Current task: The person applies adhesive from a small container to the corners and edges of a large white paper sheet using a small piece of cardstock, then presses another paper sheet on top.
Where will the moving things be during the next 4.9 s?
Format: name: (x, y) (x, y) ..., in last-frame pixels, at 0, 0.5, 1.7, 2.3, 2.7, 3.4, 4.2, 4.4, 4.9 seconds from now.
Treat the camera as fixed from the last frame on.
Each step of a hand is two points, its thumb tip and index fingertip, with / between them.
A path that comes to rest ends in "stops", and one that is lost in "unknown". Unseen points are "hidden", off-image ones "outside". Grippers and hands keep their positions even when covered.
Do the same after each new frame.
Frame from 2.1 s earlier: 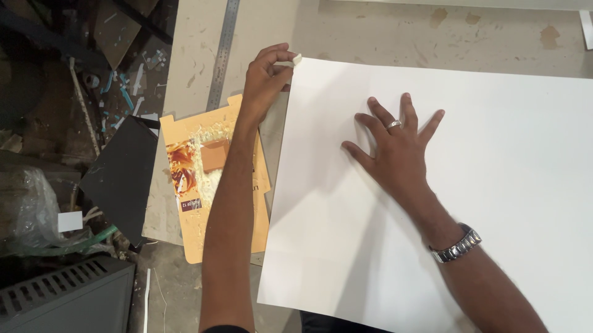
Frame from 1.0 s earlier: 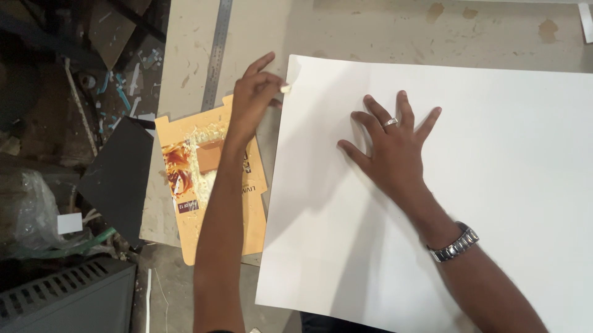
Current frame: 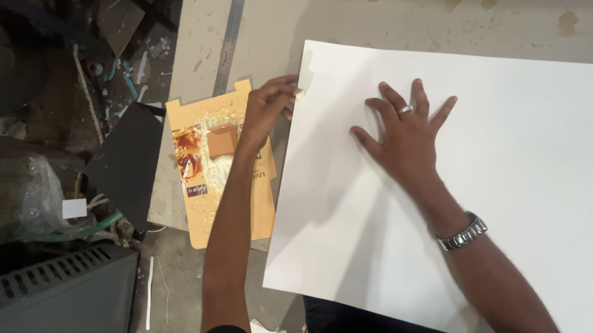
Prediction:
large white paper sheet: (454, 190) (454, 190) (454, 190) (454, 190) (454, 190) (454, 190) (450, 209) (450, 209) (436, 212)
left hand: (289, 95)/(299, 92) (284, 162)/(294, 157) (268, 259)/(282, 249) (294, 84)/(302, 62) (304, 56)/(312, 39) (282, 192)/(291, 183) (349, 314)/(340, 272) (354, 299)/(353, 246) (339, 281)/(341, 245)
right hand: (353, 133)/(370, 104) (359, 128)/(376, 102) (368, 129)/(382, 102) (363, 128)/(382, 102) (362, 129)/(380, 104) (365, 125)/(385, 102) (370, 144)/(380, 125) (377, 228)/(379, 180) (399, 313)/(382, 258)

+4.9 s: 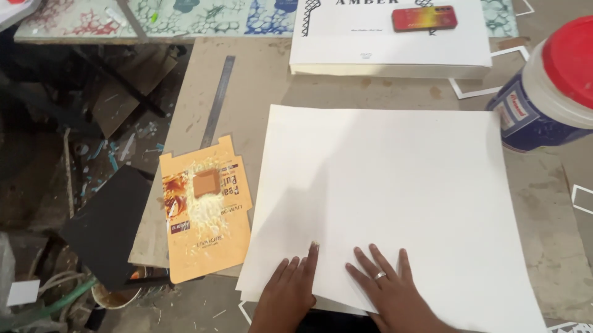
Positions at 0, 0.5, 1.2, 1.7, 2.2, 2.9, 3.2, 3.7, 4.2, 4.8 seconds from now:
large white paper sheet: (385, 211) (408, 196) (352, 92) (329, 53) (365, 42) (281, 43) hidden hidden hidden hidden
left hand: (309, 292)/(312, 248) (312, 277)/(275, 257) (289, 234)/(245, 223) (294, 238)/(252, 224) (297, 241)/(253, 228) (305, 239)/(261, 221) (307, 229)/(268, 208) (225, 197)/(213, 182) (228, 199)/(220, 188) (224, 207)/(230, 190)
right hand: (365, 318)/(348, 264) (349, 237)/(348, 219) (332, 145)/(321, 119) (364, 80)/(363, 66) (384, 51)/(394, 47) (353, 93)/(355, 84) (314, 166)/(315, 153) stops

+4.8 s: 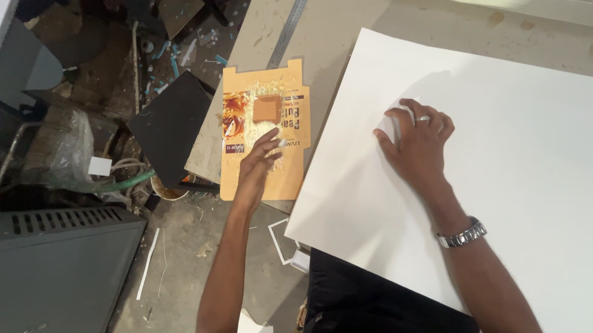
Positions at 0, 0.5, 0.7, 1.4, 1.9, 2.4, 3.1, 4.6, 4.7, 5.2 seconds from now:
left hand: (272, 161)/(281, 144) (334, 75)/(342, 58) (346, 55)/(354, 41) (346, 56)/(355, 43) (343, 65)/(352, 55) (323, 118)/(334, 109) (293, 219)/(300, 211) (280, 227)/(275, 213) (272, 208)/(273, 181) (282, 149)/(277, 127)
right hand: (378, 135)/(389, 116) (372, 137)/(389, 115) (371, 139)/(390, 116) (372, 137)/(392, 113) (372, 136)/(393, 112) (374, 134)/(394, 112) (381, 133)/(402, 112) (389, 135)/(408, 116) (390, 135)/(409, 118) (385, 132)/(405, 113)

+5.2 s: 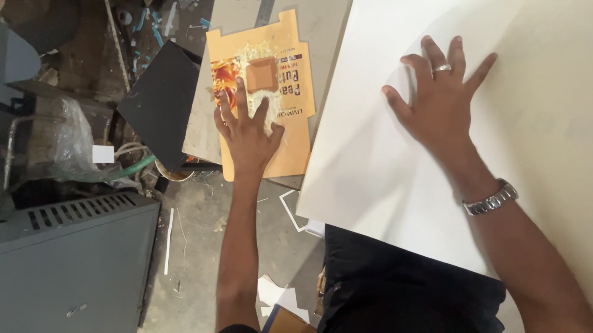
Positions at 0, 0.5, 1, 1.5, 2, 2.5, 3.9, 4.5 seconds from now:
large white paper sheet: (491, 130) (491, 130) (491, 130) (491, 130) (491, 130) (491, 130) (491, 130) (510, 159)
left hand: (274, 126)/(265, 101) (281, 154)/(280, 144) (330, 9)/outside outside outside (326, 39)/(339, 31) (297, 216)/(302, 213) (394, 259)/(400, 205)
right hand: (388, 91)/(409, 64) (386, 90)/(409, 58) (379, 97)/(401, 60) (378, 99)/(399, 60) (377, 99)/(401, 59) (380, 96)/(404, 57) (395, 94)/(417, 62) (440, 159)/(441, 135)

